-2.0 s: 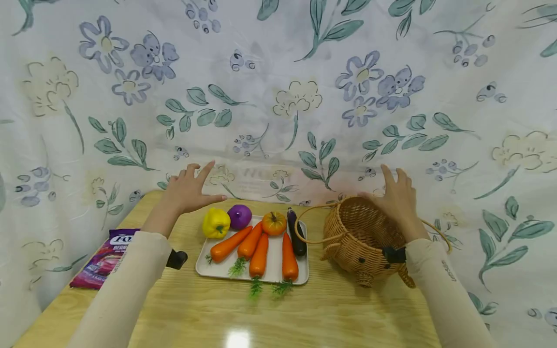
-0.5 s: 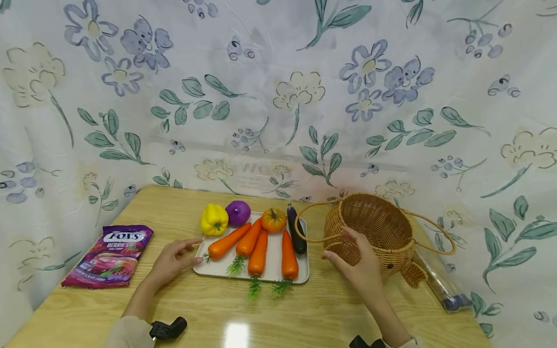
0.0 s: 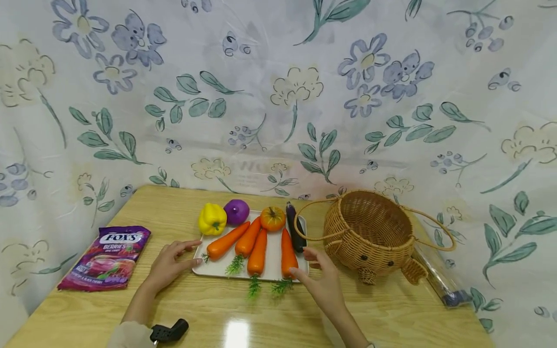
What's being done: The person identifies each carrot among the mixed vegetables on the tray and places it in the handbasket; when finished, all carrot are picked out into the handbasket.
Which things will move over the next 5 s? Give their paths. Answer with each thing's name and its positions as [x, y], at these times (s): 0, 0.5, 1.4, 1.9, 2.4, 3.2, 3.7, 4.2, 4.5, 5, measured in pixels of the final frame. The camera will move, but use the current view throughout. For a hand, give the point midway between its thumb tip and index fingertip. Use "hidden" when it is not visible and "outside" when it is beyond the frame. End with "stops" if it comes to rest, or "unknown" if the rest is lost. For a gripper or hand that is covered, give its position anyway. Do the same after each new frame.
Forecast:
orange carrot with green leaves: [288, 255] [288, 254] [288, 253] [289, 256] [295, 248] [324, 232] [343, 219] [363, 205] [371, 200] [375, 201]
right hand: [290, 259] [282, 260] [282, 260] [286, 261] [297, 253] [329, 236] [348, 221] [368, 207] [377, 200] [381, 200]

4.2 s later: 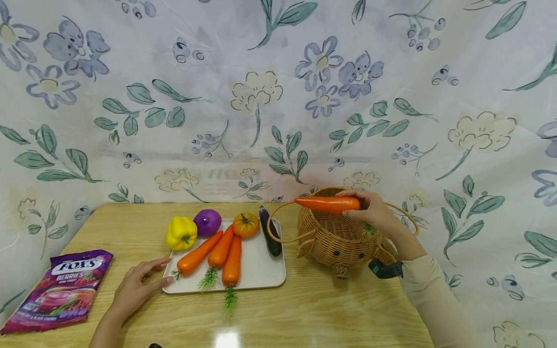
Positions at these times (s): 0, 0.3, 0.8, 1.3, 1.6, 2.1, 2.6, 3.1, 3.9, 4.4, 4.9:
orange carrot with green leaves: [330, 203] [338, 196] [342, 197] [340, 198] [339, 203] [334, 207] [332, 212] [331, 217] [333, 222] stops
right hand: [334, 204] [343, 197] [347, 196] [344, 196] [343, 201] [333, 204] [330, 210] [331, 218] [337, 222] [334, 219] [323, 200]

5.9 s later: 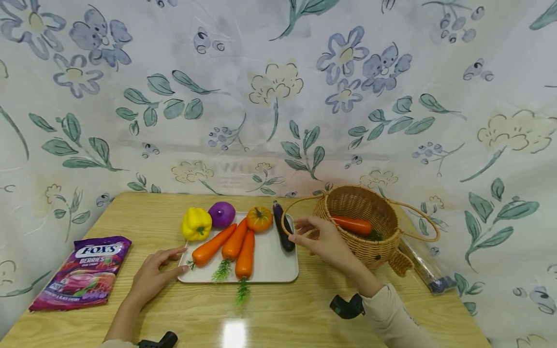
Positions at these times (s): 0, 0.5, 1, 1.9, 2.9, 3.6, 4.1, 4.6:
orange carrot with green leaves: [245, 255] [245, 255] [245, 255] [247, 253] [257, 253] [265, 256] stops
right hand: [285, 230] [255, 260] [245, 263] [238, 259] [252, 261] [260, 263] [264, 263] [268, 263]

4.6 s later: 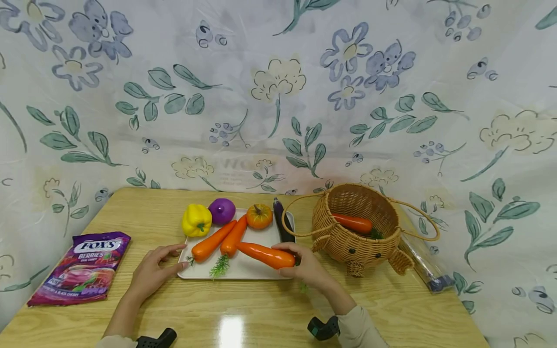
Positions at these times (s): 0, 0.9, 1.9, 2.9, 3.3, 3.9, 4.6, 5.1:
orange carrot with green leaves: [268, 255] [270, 246] [297, 228] [346, 215] [355, 209] [361, 205] [353, 208] [350, 210]
right hand: [268, 260] [272, 249] [300, 232] [348, 217] [358, 212] [365, 207] [351, 208] [344, 211]

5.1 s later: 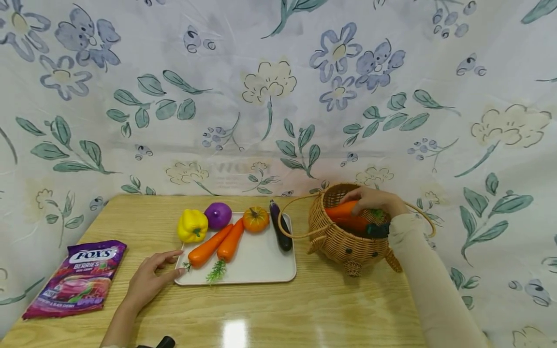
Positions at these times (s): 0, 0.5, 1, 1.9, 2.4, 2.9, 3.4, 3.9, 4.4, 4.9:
orange carrot with green leaves: [345, 210] [343, 214] [342, 218] [344, 226] [345, 227] [350, 232] stops
right hand: [340, 210] [339, 213] [340, 220] [339, 231] [336, 225] [330, 215] [299, 193] [235, 248] [219, 244] [222, 239]

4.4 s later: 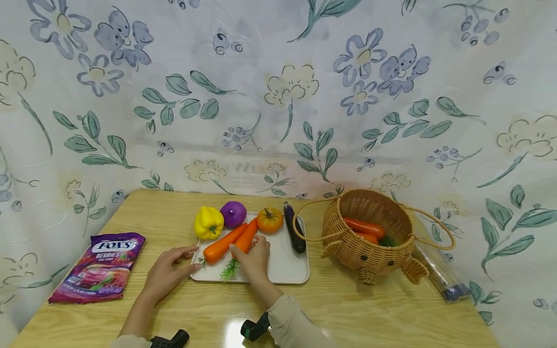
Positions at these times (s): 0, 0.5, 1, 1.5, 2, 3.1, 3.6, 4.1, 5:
orange carrot with green leaves: [246, 237] [246, 236] [252, 240] [257, 246] [262, 249] [274, 251] [293, 240] [317, 226] [357, 207]
right hand: [236, 242] [237, 237] [245, 249] [254, 254] [260, 256] [279, 254] [299, 243] [323, 229] [363, 209]

